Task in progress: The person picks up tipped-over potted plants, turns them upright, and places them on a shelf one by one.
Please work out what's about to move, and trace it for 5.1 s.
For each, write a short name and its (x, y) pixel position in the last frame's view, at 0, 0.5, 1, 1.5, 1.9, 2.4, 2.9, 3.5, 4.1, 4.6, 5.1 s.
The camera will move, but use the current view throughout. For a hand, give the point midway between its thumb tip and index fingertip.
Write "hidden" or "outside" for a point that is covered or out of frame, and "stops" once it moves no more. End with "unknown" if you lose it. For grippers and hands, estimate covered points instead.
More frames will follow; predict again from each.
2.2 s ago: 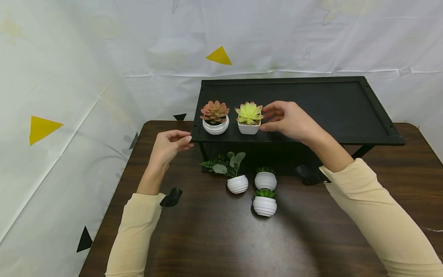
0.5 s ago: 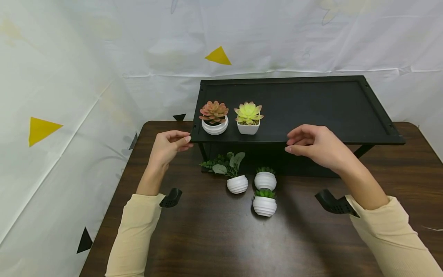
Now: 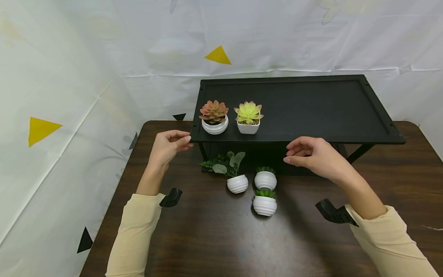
green succulent in round ribbed white pot: (264, 202) (264, 202) (264, 202) (264, 202) (264, 202) (263, 202) (260, 202) (259, 202) (258, 204) (262, 204) (274, 204)
right hand: (285, 155) (281, 168) (277, 183) (274, 197) (272, 200) (270, 201) (267, 202) (262, 201) (261, 201) (267, 203) (277, 201)

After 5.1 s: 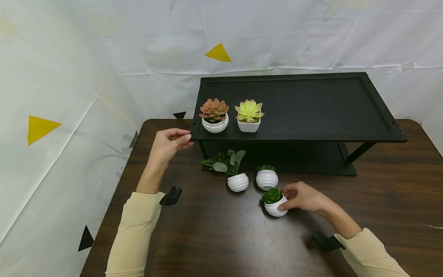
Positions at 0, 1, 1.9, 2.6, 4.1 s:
green succulent in round ribbed white pot: (275, 202) (300, 192) (308, 189) stops
right hand: (278, 199) (303, 189) (307, 188) stops

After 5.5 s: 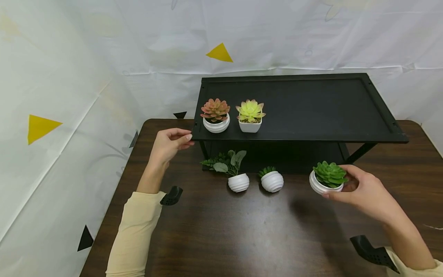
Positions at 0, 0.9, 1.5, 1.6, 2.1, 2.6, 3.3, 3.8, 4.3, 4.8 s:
green succulent in round ribbed white pot: (327, 178) (329, 161) (324, 149) (324, 148) (316, 139) (305, 131) (298, 126) (291, 120) (286, 117) (283, 117)
right hand: (325, 180) (327, 164) (322, 153) (321, 151) (314, 143) (304, 135) (296, 129) (290, 123) (285, 120) (283, 120)

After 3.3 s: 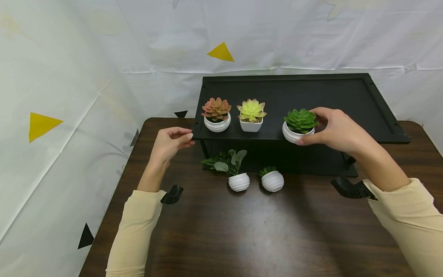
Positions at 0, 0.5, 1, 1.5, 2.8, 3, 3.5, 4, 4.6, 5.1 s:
green succulent in round ribbed white pot: (299, 126) (292, 120) (287, 117) stops
right hand: (298, 129) (291, 123) (286, 120) (284, 120) (293, 122) (296, 125) (302, 132) (303, 141) (298, 152) (290, 162)

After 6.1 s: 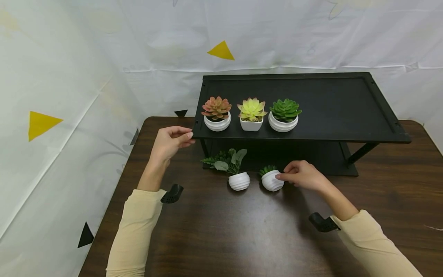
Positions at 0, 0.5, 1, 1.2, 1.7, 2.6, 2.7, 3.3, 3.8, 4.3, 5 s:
green succulent in round ribbed white pot: (272, 178) (272, 178) (271, 178) (271, 178) (270, 180) (272, 183) (272, 183) (273, 184) (273, 185) (275, 186) (279, 187)
right hand: (279, 173) (276, 175) (275, 176) (273, 177) (273, 177) (275, 181) (274, 181) (276, 183) (277, 184) (278, 185) (280, 186)

